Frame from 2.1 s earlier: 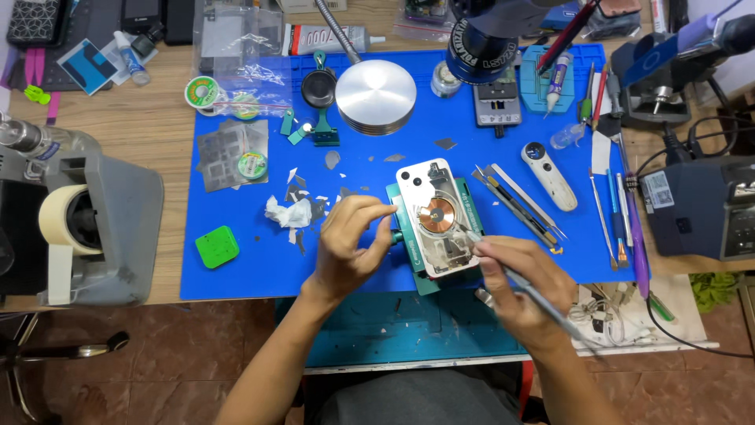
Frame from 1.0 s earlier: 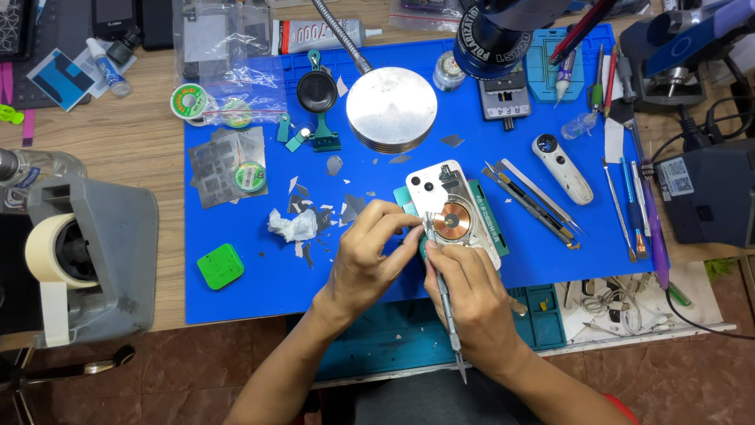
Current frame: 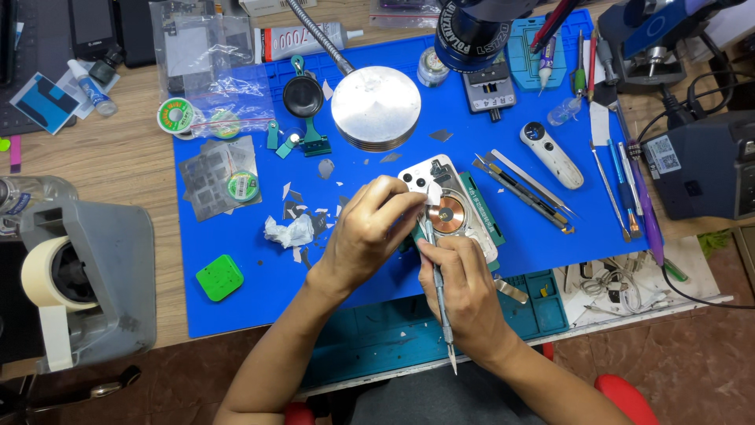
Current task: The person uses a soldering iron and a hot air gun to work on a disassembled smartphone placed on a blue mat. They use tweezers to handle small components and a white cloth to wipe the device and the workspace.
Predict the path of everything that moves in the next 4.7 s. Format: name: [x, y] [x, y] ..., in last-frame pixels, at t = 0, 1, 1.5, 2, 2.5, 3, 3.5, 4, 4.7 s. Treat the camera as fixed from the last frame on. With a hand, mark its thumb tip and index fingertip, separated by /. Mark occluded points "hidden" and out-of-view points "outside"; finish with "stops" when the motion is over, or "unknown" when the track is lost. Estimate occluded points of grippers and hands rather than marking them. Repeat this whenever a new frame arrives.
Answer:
metal scalpel-style scraping tool: [439, 289] [537, 249] [541, 242] [536, 231] [492, 228] [495, 227] [588, 249] [547, 189] [539, 183]
white back-glass shard with dark underside: [433, 194] [437, 186] [436, 181] [449, 207] [448, 200] [457, 197] [439, 197] [444, 184] [447, 183]
left hand: [420, 205]/[420, 196] [436, 187]/[433, 185] [440, 178]/[436, 175] [440, 218]/[437, 220] [448, 212]/[435, 216] [444, 202]/[441, 201] [444, 191]/[434, 191] [437, 186]/[434, 180] [436, 187]/[441, 182]
right hand: [423, 258]/[422, 239] [519, 214]/[515, 206] [519, 207]/[516, 197] [500, 212]/[492, 205] [456, 216]/[450, 207] [465, 213]/[460, 211] [542, 211]/[526, 192] [506, 184]/[497, 177] [498, 180]/[486, 172]

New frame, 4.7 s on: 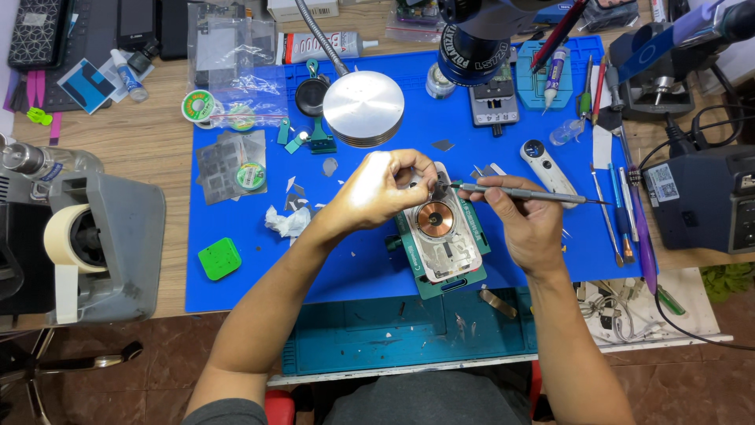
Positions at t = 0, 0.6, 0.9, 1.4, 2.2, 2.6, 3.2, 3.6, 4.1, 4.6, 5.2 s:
metal scalpel-style scraping tool: [527, 195] [526, 185] [527, 186] [527, 189] [526, 189] [527, 188] [529, 202] [526, 216] [522, 225] stops
white back-glass shard with dark underside: [439, 188] [440, 190] [440, 190] [439, 189] [443, 190] [439, 188] [343, 245] hidden hidden hidden hidden
left hand: [428, 190]/[434, 186] [440, 187]/[443, 183] [439, 186]/[443, 182] [435, 187]/[440, 182] [439, 191]/[443, 186] [437, 187]/[440, 181] [342, 236]/[339, 237] [339, 244]/[342, 242] [403, 204]/[404, 200] [454, 203]/[450, 196] [452, 206]/[449, 198]
right hand: [488, 189]/[478, 180] [490, 183]/[481, 178] [492, 184]/[482, 179] [493, 185]/[484, 180] [493, 188]/[485, 183] [496, 186]/[489, 183] [490, 196]/[483, 192] [486, 206]/[481, 201] [481, 212]/[479, 203] stops

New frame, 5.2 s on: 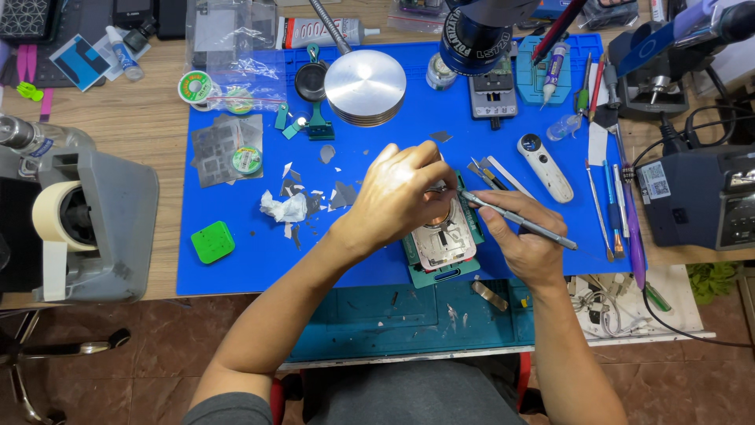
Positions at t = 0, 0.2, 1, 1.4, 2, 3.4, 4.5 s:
metal scalpel-style scraping tool: [519, 220] [522, 222] [545, 236] [548, 275] [581, 287] [588, 286] [580, 244]
left hand: [449, 195]/[447, 187] [446, 193]/[443, 185] [455, 192]/[455, 185] [422, 198]/[425, 188] [457, 232]/[446, 234] [449, 220]/[451, 216] [352, 200]/[347, 202]
right hand: [479, 204]/[480, 193] [484, 204]/[483, 196] [509, 216]/[506, 208] [497, 257]/[499, 250] [526, 257]/[530, 251] [536, 257]/[539, 251] [539, 223]/[542, 213]

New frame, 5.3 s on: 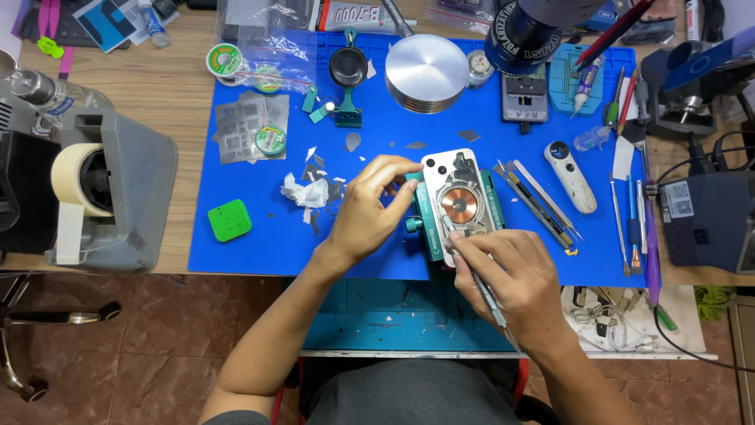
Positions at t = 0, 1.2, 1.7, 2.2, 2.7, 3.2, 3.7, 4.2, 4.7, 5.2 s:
metal scalpel-style scraping tool: [481, 287] [443, 286] [468, 287] [492, 279] [551, 254] [544, 257] [571, 270] [590, 281] [501, 293] [539, 299]
left hand: [414, 181]/[423, 164] [423, 188]/[426, 183] [426, 192]/[430, 187] [430, 196]/[424, 198] [430, 203]/[425, 201] [432, 195]/[430, 190] [433, 192]/[426, 189] [361, 172]/[366, 171] [358, 195]/[360, 186] [423, 215]/[420, 223]
right hand: [458, 254]/[454, 241] [432, 254]/[428, 229] [453, 256]/[450, 229] [473, 253]/[471, 238] [532, 219]/[532, 202] [520, 233]/[522, 216] [545, 241]/[546, 226] [572, 260]/[572, 238] [480, 282]/[483, 259] [524, 278]/[521, 263]

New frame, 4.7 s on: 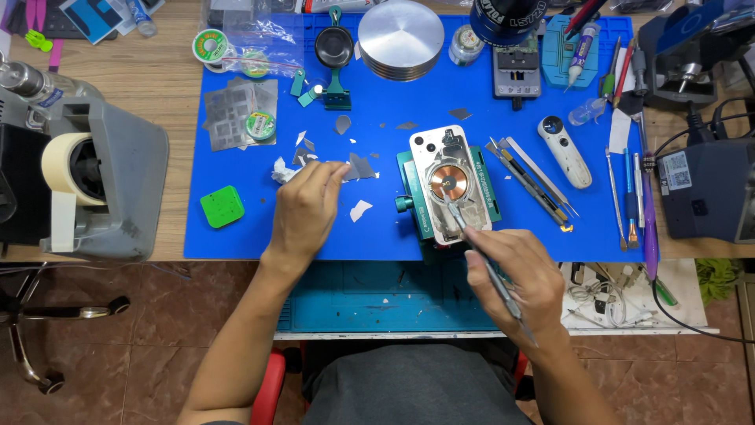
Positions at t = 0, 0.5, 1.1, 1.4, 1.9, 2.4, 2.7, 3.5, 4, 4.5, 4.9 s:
metal scalpel-style scraping tool: [490, 268] [527, 273] [570, 259] [573, 254] [518, 252] [598, 249] [618, 259] [432, 228] [370, 235] [367, 227] [361, 220]
black and teal hot air gun: hidden hidden hidden hidden hidden hidden hidden outside outside outside [573, 120]
left hand: [347, 176]/[349, 168] [412, 195]/[409, 202] [411, 212]/[408, 211] [378, 208]/[380, 208] [330, 194]/[339, 197] [305, 187]/[311, 159] [359, 216]/[354, 204] [421, 222]/[429, 204] [398, 222]/[400, 207] [394, 212]/[395, 198] [393, 205]/[391, 189]
right hand: [469, 257]/[471, 234] [512, 252]/[509, 237] [554, 238]/[557, 221] [555, 231]/[560, 213] [491, 253]/[491, 238] [578, 238]/[582, 208] [598, 250]/[597, 217] [478, 231]/[489, 196] outside unknown

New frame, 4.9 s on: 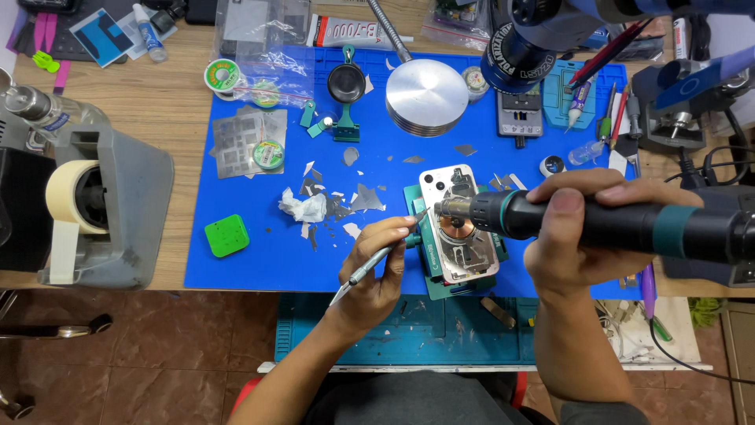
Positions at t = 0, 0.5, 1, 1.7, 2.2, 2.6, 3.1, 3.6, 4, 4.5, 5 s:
black and teal hot air gun: [613, 224] [596, 212] [594, 211] [599, 211] [598, 211] [587, 199] [616, 198] [630, 162] [628, 159] [627, 162] [640, 164]
right hand: [572, 187]/[619, 196] [561, 181]/[610, 190] [555, 177]/[598, 186] [567, 172]/[609, 183] [563, 174]/[608, 182] [553, 163]/[598, 171] [593, 158]/[633, 167] [593, 132]/[631, 138] [587, 129]/[626, 136] [584, 131]/[626, 136] [589, 134]/[634, 140]

